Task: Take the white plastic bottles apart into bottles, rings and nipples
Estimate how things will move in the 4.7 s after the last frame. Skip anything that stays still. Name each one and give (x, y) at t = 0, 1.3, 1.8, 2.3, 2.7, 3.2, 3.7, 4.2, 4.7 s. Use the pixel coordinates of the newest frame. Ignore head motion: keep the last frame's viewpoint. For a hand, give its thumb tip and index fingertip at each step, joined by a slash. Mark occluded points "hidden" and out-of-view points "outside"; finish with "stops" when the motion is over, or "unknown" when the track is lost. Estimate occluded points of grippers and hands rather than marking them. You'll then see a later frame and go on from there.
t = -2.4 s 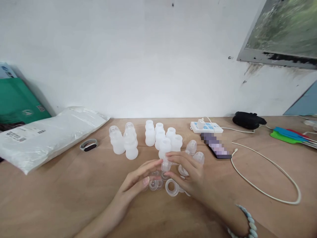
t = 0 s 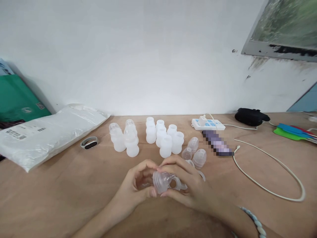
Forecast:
white plastic bottle: (166, 146) (156, 160) (144, 186) (145, 188) (155, 179) (153, 180) (153, 179) (155, 177) (151, 170)
translucent screw ring: (158, 182) (170, 157) (165, 172) (165, 176) (168, 172) (167, 174) (169, 174) (169, 175) (164, 168)
clear silicone nipple: (164, 182) (177, 157) (170, 173) (172, 173) (174, 169) (173, 171) (175, 172) (175, 175) (171, 166)
left hand: (157, 186)/(162, 172) (163, 168)/(165, 152) (158, 181)/(168, 171) (159, 189)/(166, 177) (162, 187)/(165, 164) (162, 190)/(164, 165) (161, 190)/(160, 164) (157, 182)/(157, 168) (154, 174)/(151, 162)
right hand: (162, 191)/(158, 173) (173, 164)/(172, 151) (174, 171)/(159, 169) (166, 184)/(160, 161) (169, 175)/(167, 159) (168, 176)/(165, 152) (166, 185)/(163, 168) (164, 172)/(174, 174) (176, 154)/(175, 154)

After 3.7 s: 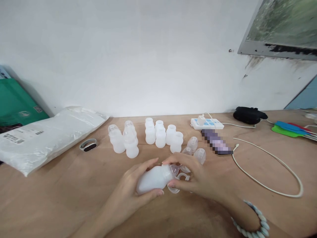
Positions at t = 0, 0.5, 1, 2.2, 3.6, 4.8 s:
white plastic bottle: (153, 180) (155, 177) (151, 171) (147, 171) (115, 144) (122, 151)
white bottle with clear cap: (131, 143) (131, 143) (131, 143) (131, 143) (131, 143) (152, 154)
translucent screw ring: (168, 175) (169, 175) (164, 168) (161, 165) hidden hidden
clear silicone nipple: (175, 172) (175, 175) (170, 167) (168, 162) hidden hidden
clear dome cap: (187, 152) (187, 152) (186, 155) (169, 162) (109, 133) (118, 140)
left hand: (161, 191)/(160, 164) (157, 183)/(156, 168) (154, 174)/(151, 162) (153, 175)/(149, 162) (122, 147)/(115, 142) (154, 177)/(158, 160)
right hand: (166, 185)/(163, 169) (164, 172)/(173, 174) (175, 154)/(175, 154) (173, 163)/(170, 154) (171, 166)/(166, 161) (169, 167)/(165, 170)

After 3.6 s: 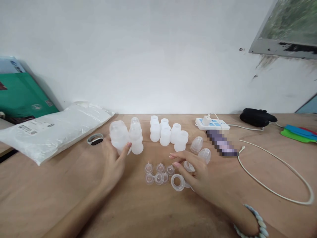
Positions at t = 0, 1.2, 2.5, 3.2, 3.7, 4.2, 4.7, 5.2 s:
white plastic bottle: (121, 139) (127, 146) stops
white bottle with clear cap: (136, 140) (157, 151) (149, 138) (140, 135) stops
clear dome cap: (116, 128) (124, 136) stops
translucent screw ring: hidden hidden hidden hidden (190, 164) (188, 157) (166, 149) (160, 157)
clear silicone nipple: (149, 168) (149, 168) (149, 168) (149, 168) (149, 168) (150, 164) (158, 152) (160, 155)
left hand: (128, 142)/(121, 137) (158, 174)/(163, 157) (149, 179)/(158, 159) (149, 173)/(158, 165) (147, 166)/(153, 157) (152, 161)/(153, 162) (159, 158)/(162, 147) (162, 160)/(163, 150)
right hand: (176, 164)/(171, 158) (174, 164)/(170, 167) (148, 152)/(141, 146) (143, 150)/(139, 150) (188, 158)/(185, 160) (191, 161)/(185, 158) (166, 155)/(161, 147) (163, 155)/(159, 155)

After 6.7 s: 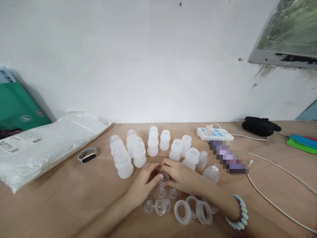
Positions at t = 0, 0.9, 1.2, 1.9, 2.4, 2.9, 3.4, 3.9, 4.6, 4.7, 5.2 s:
white plastic bottle: (191, 159) (192, 163) (177, 167) (163, 172) (162, 172) (164, 174) (164, 174) (165, 174) (164, 174) (165, 176) (163, 174)
translucent screw ring: (164, 177) (197, 152) (179, 156) (164, 164) (164, 163) (166, 165) (167, 165) (167, 165) (167, 165) (168, 167) (165, 165)
clear silicone nipple: (164, 175) (198, 149) (180, 153) (165, 160) (164, 159) (167, 162) (168, 162) (168, 161) (167, 162) (168, 164) (166, 162)
left hand: (163, 173)/(164, 166) (159, 169)/(164, 165) (165, 180)/(165, 165) (167, 182)/(166, 167) (168, 182)/(166, 166) (168, 184)/(169, 170) (169, 184)/(169, 171) (170, 184)/(170, 170) (169, 184)/(171, 169) (169, 185)/(171, 171) (168, 184)/(169, 166)
right hand: (163, 182)/(159, 176) (200, 159)/(192, 152) (178, 167)/(176, 157) (161, 170)/(162, 152) (178, 149)/(174, 144) (165, 173)/(158, 153) (166, 174)/(164, 152) (167, 177)/(161, 148) (163, 176)/(163, 165) (162, 175)/(166, 166) (161, 174)/(163, 162)

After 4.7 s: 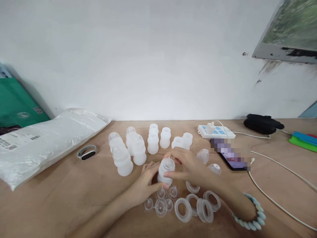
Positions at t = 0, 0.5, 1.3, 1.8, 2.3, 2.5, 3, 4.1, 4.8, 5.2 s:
white plastic bottle: (165, 174) (163, 171) (165, 172) (165, 172) (165, 174) (164, 174) (165, 176) (152, 149) stops
white plastic bottle: (153, 143) (153, 143) (153, 143) (153, 143) (153, 143) (153, 143) (153, 143) hidden (153, 131) (155, 134)
clear dome cap: (203, 157) (203, 157) (203, 157) (203, 134) (168, 163) (166, 163) (166, 165) (152, 139) stops
left hand: (169, 183)/(171, 169) (168, 182)/(169, 164) (168, 183)/(170, 165) (168, 184)/(171, 163) (168, 183)/(171, 163) (168, 183)/(171, 164) (169, 184)/(171, 165) (156, 163)/(164, 159) (155, 162)/(159, 156) (156, 162)/(160, 156)
right hand: (162, 173)/(166, 164) (161, 172)/(163, 160) (191, 142)/(196, 143) (202, 139)/(200, 133) (174, 164)/(162, 159) (174, 162)/(164, 164) (175, 160)/(168, 173) (153, 146)/(147, 135) (154, 129)/(154, 128) (158, 130)/(154, 129)

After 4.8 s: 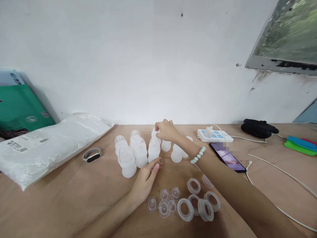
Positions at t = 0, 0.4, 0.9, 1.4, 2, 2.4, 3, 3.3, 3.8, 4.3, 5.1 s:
white plastic bottle: (154, 151) (154, 151) (153, 147) (150, 145) stops
white plastic bottle: (156, 135) (157, 137) (168, 154) stops
clear dome cap: (155, 142) (155, 142) (153, 138) (150, 135) stops
translucent screw ring: (194, 186) (194, 186) (194, 186) (194, 186) (192, 187) (178, 186) (175, 187) (173, 184) (172, 182) stops
clear silicone nipple: (175, 193) (175, 193) (175, 193) (175, 193) (175, 193) (175, 193) (175, 189) (173, 183) (171, 180) stops
left hand: (158, 164)/(161, 158) (159, 164)/(162, 159) (159, 163)/(161, 158) (160, 166)/(159, 154) (162, 174)/(165, 177) (163, 175)/(166, 179) (165, 176)/(168, 179) (175, 189)/(176, 183) (174, 187)/(173, 183) (172, 185)/(174, 177) (171, 186)/(175, 177)
right hand: (156, 133)/(156, 131) (160, 134)/(156, 133) (169, 143)/(166, 141) (178, 143)/(170, 142) (193, 184)/(187, 184) (180, 187)/(174, 187) (175, 187)/(174, 185) (174, 180)/(175, 183) (173, 179)/(171, 182) (172, 177)/(172, 180) (173, 173)/(171, 177)

